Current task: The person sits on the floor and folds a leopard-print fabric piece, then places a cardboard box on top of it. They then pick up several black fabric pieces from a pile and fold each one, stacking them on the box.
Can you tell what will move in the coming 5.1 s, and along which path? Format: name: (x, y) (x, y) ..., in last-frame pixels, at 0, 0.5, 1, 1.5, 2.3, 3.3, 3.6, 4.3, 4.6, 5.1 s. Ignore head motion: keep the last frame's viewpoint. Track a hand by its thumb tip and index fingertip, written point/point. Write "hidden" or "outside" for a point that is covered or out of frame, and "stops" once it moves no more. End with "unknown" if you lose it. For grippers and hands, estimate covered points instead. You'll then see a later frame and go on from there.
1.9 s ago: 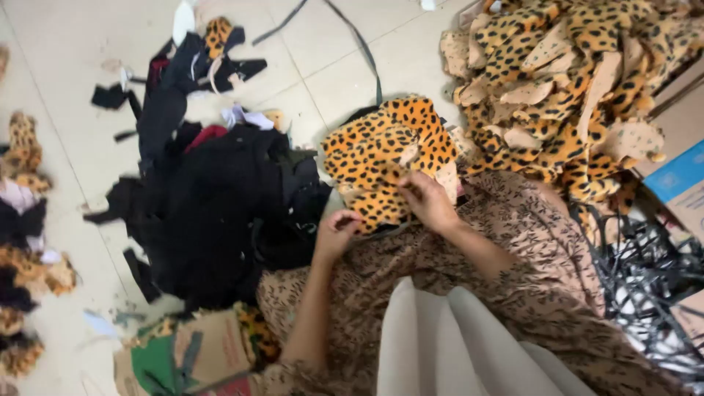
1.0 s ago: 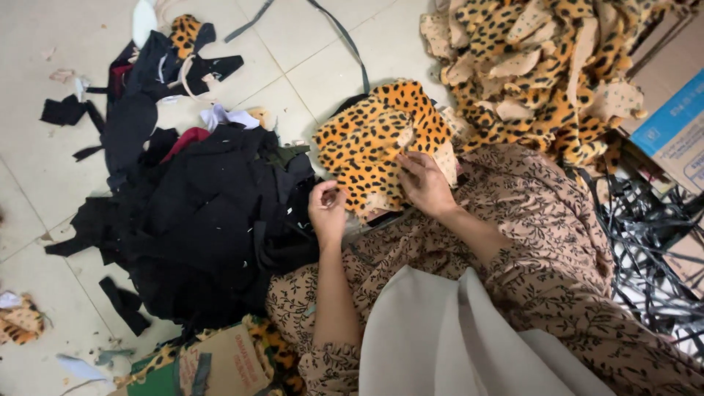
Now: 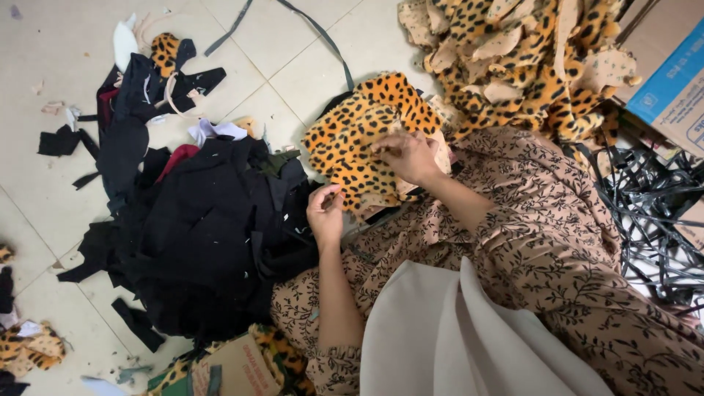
left hand: (344, 195)/(338, 188) (344, 197)/(336, 185) (358, 195)/(358, 188) (363, 205)/(365, 188) stops
right hand: (378, 157)/(375, 148) (386, 153)/(395, 142) (399, 210)/(406, 192) (395, 197)/(401, 191) (395, 200)/(400, 185) (417, 183)/(416, 182) (408, 175)/(407, 170) (367, 162)/(382, 146) (373, 157)/(370, 150) (379, 157)/(382, 140)

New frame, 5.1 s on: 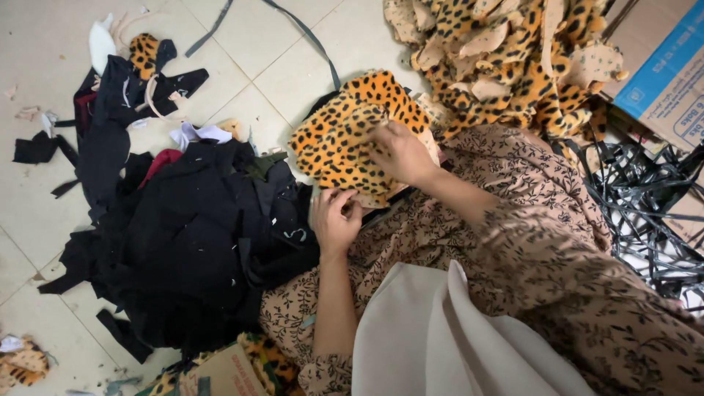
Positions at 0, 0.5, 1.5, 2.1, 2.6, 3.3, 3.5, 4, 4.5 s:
narrow leopard-print fabric strip: hidden hidden (520, 39) (464, 111) (419, 164) (413, 150) (409, 145) (412, 148) (399, 147)
left hand: (356, 203)/(355, 193) (366, 204)/(357, 175) (495, 42)/(491, 14) (441, 132)/(445, 128) (408, 179)/(399, 182) (405, 190)/(385, 186) (405, 190)/(398, 185) (392, 119)/(385, 115) (367, 118)/(359, 111)
right hand: (369, 158)/(372, 140) (383, 189)/(367, 171) (495, 79)/(513, 40) (446, 93)/(434, 95) (419, 149)/(400, 141) (411, 123)/(417, 111) (412, 121)/(410, 111) (420, 161)/(410, 136) (406, 167)/(410, 141)

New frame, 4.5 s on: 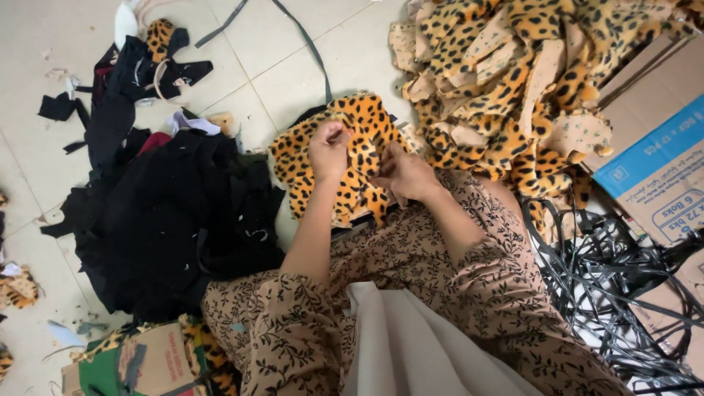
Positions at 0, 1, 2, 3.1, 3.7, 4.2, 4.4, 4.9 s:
narrow leopard-print fabric strip: (367, 171) (375, 172) (399, 165) hidden hidden hidden hidden hidden
leopard-print fabric scrap: hidden hidden hidden (389, 165) (344, 212) (335, 211) (335, 209) (352, 202)
left hand: (350, 133)/(343, 125) (371, 172)/(371, 154) (418, 132)/(419, 124) (379, 184)/(368, 159) (319, 219)/(316, 206) (319, 220)/(314, 202) (319, 218)/(319, 200) (331, 209)/(334, 197)
right hand: (373, 191)/(383, 166) (381, 183)/(389, 166) (408, 140)/(411, 118) (390, 138)/(391, 147) (372, 202)/(379, 186) (374, 202)/(368, 183) (375, 201)/(369, 182) (412, 161)/(411, 152)

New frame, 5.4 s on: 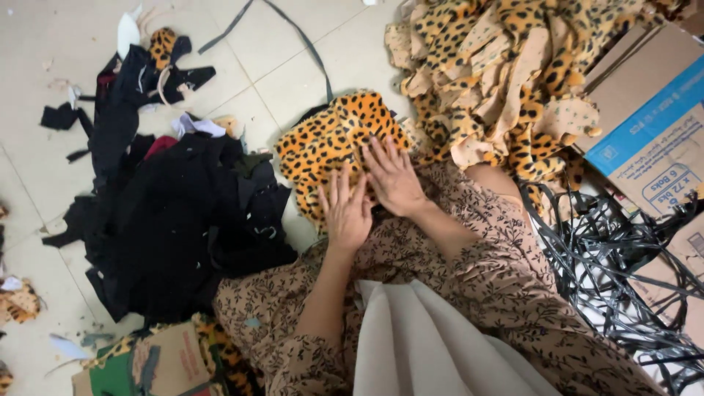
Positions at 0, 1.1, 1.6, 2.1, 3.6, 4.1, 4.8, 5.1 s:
wide leopard-print fabric scrap: hidden (454, 119) (390, 139) (386, 158) (365, 171) (368, 178) stops
left hand: (365, 197)/(366, 170) (450, 130)/(453, 120) (375, 154)/(373, 147) (387, 180)/(364, 166) (343, 162)/(321, 160) (357, 184)/(346, 160) (355, 181)/(343, 163) (343, 179)/(332, 157)
right hand: (368, 176)/(361, 146) (468, 131)/(469, 127) (405, 145)/(396, 147) (397, 165)/(392, 158) (391, 154)/(393, 150) (407, 164)/(400, 160) (406, 163)/(397, 157) (406, 169)/(396, 159)

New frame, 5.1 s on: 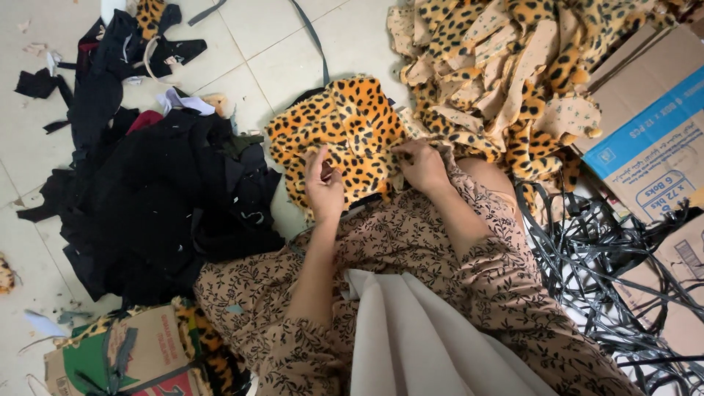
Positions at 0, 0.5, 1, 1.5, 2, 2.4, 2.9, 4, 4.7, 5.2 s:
wide leopard-print fabric scrap: (359, 171) (355, 175) (355, 174) (358, 173) (343, 169) stops
left hand: (335, 171)/(325, 148) (328, 159)/(321, 149) (328, 150)/(321, 133) (336, 150)/(332, 139) (339, 182)/(319, 160) (340, 198)/(317, 175) (340, 199)/(317, 177) (326, 194)/(292, 186) (330, 195)/(302, 190) (352, 201)/(333, 178)
right hand: (400, 164)/(391, 153) (399, 166)/(395, 155) (399, 170)/(394, 158) (404, 156)/(399, 146) (347, 182)/(345, 149) (344, 186)/(341, 156) (344, 186)/(341, 158) (352, 176)/(368, 141) stops

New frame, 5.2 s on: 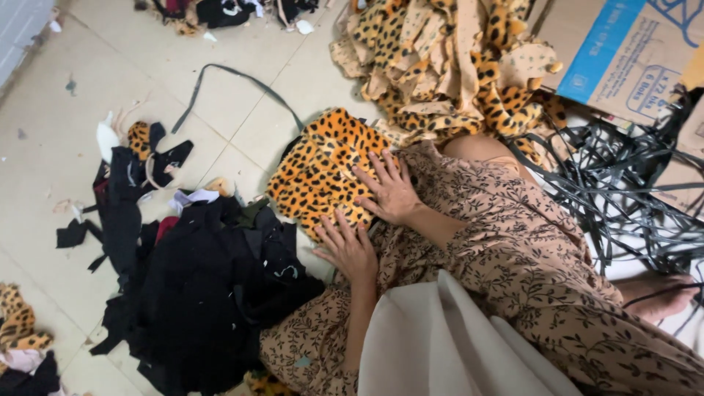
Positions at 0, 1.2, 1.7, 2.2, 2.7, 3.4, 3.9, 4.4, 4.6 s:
cardboard sheet with blue stripe: (618, 53) (618, 53) (618, 53) (602, 42) (601, 26) (329, 186) (330, 178) (331, 176) (336, 177)
left hand: (361, 224)/(336, 211) (385, 189)/(387, 189) (541, 110)/(557, 91) (550, 74)/(533, 44) (548, 76)/(539, 39) (324, 243)/(302, 239) (330, 234)/(302, 230) (330, 240)/(313, 234) (333, 240)/(328, 238)
right hand: (354, 201)/(353, 168) (397, 143)/(392, 112) (591, 75)/(625, 52) (618, 99)/(677, 78) (664, 81)/outside (378, 187)/(375, 157) (381, 184)/(377, 154) (376, 184)/(374, 149) (354, 207)/(340, 176)

